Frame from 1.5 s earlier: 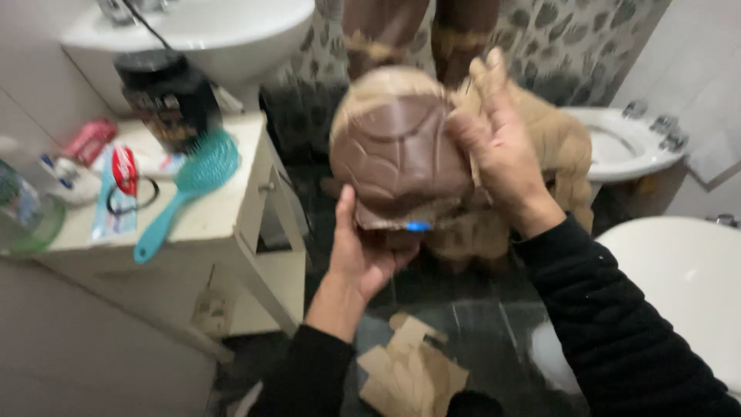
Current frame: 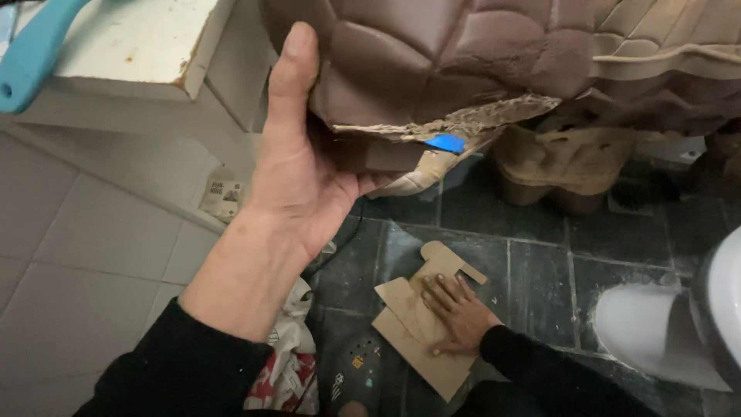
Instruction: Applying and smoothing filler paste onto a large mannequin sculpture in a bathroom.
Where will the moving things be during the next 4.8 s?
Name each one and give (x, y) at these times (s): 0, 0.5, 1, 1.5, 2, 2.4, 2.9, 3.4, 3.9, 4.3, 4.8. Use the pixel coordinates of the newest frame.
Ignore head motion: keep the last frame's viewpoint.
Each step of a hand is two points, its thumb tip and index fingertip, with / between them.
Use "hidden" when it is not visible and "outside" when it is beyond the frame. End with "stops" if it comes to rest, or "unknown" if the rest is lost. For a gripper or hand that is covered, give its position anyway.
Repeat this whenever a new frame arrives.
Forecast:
brown and tan Spider-Man sculpture head: (434, 64) (450, 76) (456, 80) (458, 81) (463, 90) (453, 85) (461, 90) (487, 34) outside outside outside
flat cardboard piece with filler paste: (428, 322) (425, 320) (428, 323) (427, 325) (427, 325) (430, 330) (441, 342) stops
left hand: (289, 50)/(382, 48) (288, 59)/(380, 43) (288, 65)/(379, 44) (285, 67)/(391, 55) (290, 70)/(383, 56) (283, 70)/(387, 57) (300, 67)/(389, 48) (323, 28)/(421, 41) outside outside outside
right hand: (430, 352)/(425, 290) (442, 365)/(419, 301) (436, 377)/(415, 312) (419, 337)/(401, 299) (430, 365)/(403, 320) (448, 367)/(426, 344) (476, 383)/(467, 327) (457, 393)/(451, 349) (622, 183)/(647, 97) unknown

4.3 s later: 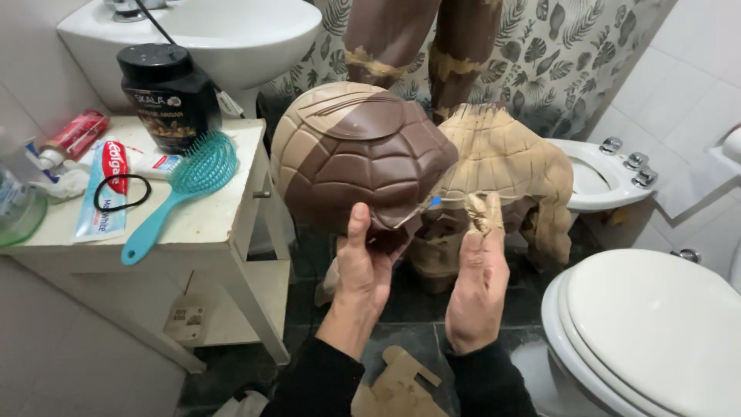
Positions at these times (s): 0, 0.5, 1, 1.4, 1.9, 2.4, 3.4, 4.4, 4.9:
brown and tan Spider-Man sculpture head: (361, 159) (360, 157) (374, 150) (376, 157) (401, 166) (399, 172) (406, 175) (412, 173) (425, 172)
left hand: (360, 209)/(373, 191) (371, 215)/(371, 188) (385, 217)/(371, 188) (360, 213)/(395, 191) (364, 208)/(411, 196) (373, 208)/(413, 199) (373, 207)/(413, 201) (361, 207)/(418, 202) (369, 204)/(429, 204)
right hand: (472, 231)/(475, 194) (447, 214)/(487, 172) (422, 188)/(473, 187) (483, 210)/(471, 162) (461, 234)/(457, 164) (436, 280)/(420, 225) (483, 245)/(483, 176) (485, 243)/(480, 198) (496, 220)/(489, 154)

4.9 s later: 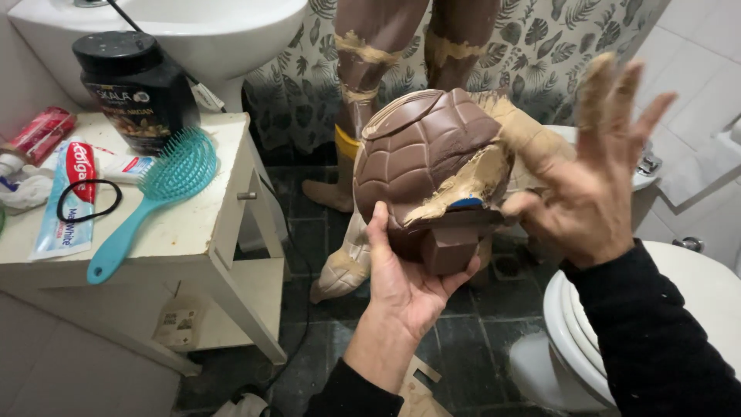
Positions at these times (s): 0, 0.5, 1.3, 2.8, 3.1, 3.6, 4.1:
brown and tan Spider-Man sculpture head: (433, 170) (440, 167) (438, 165) (388, 235) (382, 247) (372, 246) (373, 245)
flat cardboard piece with filler paste: (419, 392) (419, 392) (419, 392) (419, 392) (419, 392) (404, 387) (420, 413)
left hand: (373, 206)/(436, 203) (376, 205)/(436, 202) (371, 205)/(444, 199) (342, 247)/(373, 213) (348, 265)/(359, 223) (328, 265)/(354, 218) (331, 263)/(361, 222)
right hand: (513, 223)/(503, 150) (512, 231)/(493, 170) (520, 255)/(517, 214) outside/(434, 412) outside/(425, 399) outside/(411, 415) outside

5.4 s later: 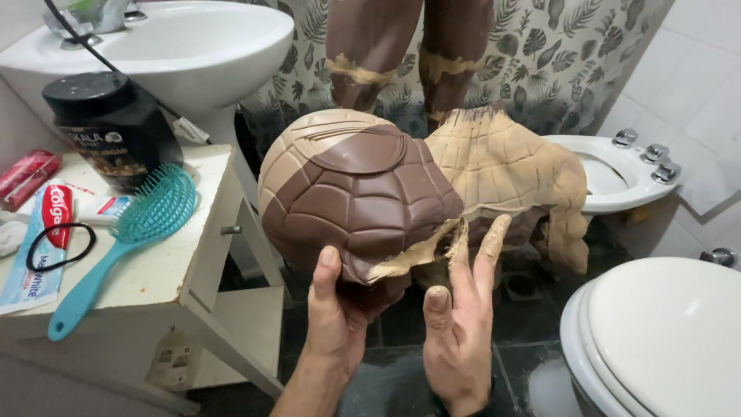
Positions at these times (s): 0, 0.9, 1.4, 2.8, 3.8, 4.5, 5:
brown and tan Spider-Man sculpture head: (357, 197) (389, 209) (387, 212) (400, 217) (387, 213) (371, 196) (378, 196)
left hand: (327, 250)/(369, 237) (319, 247)/(401, 248) (318, 250)/(401, 247) (333, 256)/(414, 252) (346, 249)/(404, 243) (367, 254)/(362, 227) (355, 260)/(345, 224)
right hand: (439, 290)/(458, 221) (488, 322)/(471, 188) (491, 316)/(448, 240) (480, 306)/(433, 235) (465, 330)/(412, 223) (455, 349)/(459, 213) (495, 291)/(499, 205)

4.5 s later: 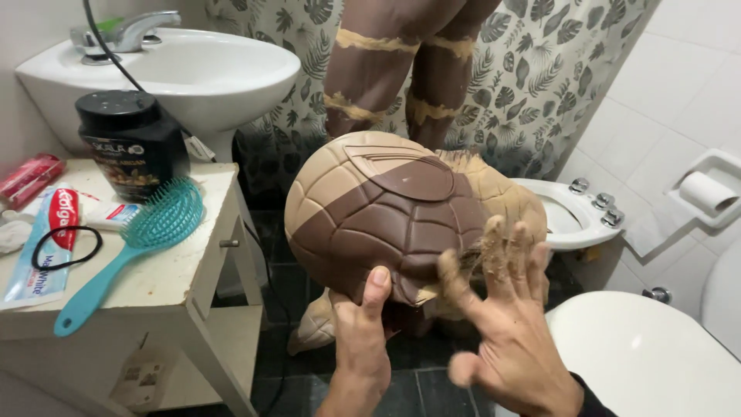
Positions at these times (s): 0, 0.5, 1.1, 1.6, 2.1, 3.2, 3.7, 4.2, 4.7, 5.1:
brown and tan Spider-Man sculpture head: (384, 218) (389, 218) (400, 220) (391, 221) (381, 216) (373, 212) (379, 211) (419, 219) stops
left hand: (382, 270)/(369, 245) (368, 275)/(352, 242) (360, 265)/(398, 261) (365, 265)/(388, 258) (381, 269)/(345, 239) (391, 286)/(343, 243) (385, 279)/(358, 239) (377, 277)/(395, 251) (373, 270)/(413, 258) (358, 265)/(409, 256)
right hand: (463, 360)/(467, 239) (495, 311)/(497, 235) (484, 337)/(455, 258) (485, 339)/(467, 290) (428, 387)/(406, 305) (444, 372)/(433, 317) (476, 351)/(471, 293) (508, 334)/(507, 259) (504, 330)/(492, 258) (533, 309)/(524, 232)

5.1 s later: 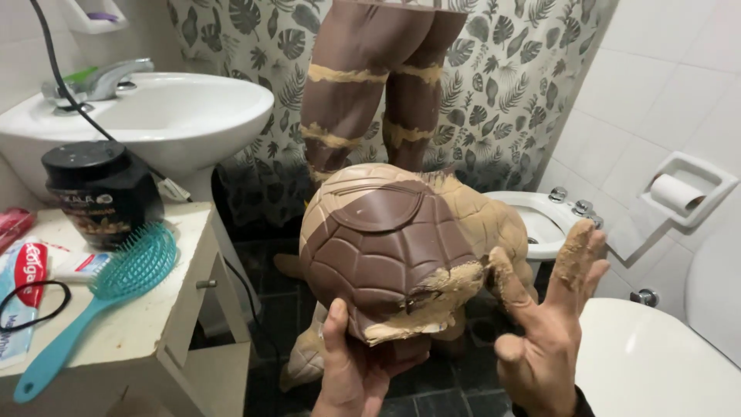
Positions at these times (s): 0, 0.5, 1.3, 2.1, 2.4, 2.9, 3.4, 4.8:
brown and tan Spider-Man sculpture head: (389, 251) (396, 270) (399, 262) (358, 295) (359, 315) (360, 332) (351, 340) (326, 287)
left hand: (333, 302)/(387, 286) (330, 309)/(407, 298) (328, 314)/(412, 298) (297, 308)/(346, 292) (306, 322)/(346, 307) (299, 324)/(342, 314) (298, 330)/(336, 325) (279, 361)/(355, 347)
right hand: (498, 337)/(488, 258) (478, 371)/(475, 265) (473, 402)/(480, 265) outside outside outside outside (420, 373)/(424, 325)

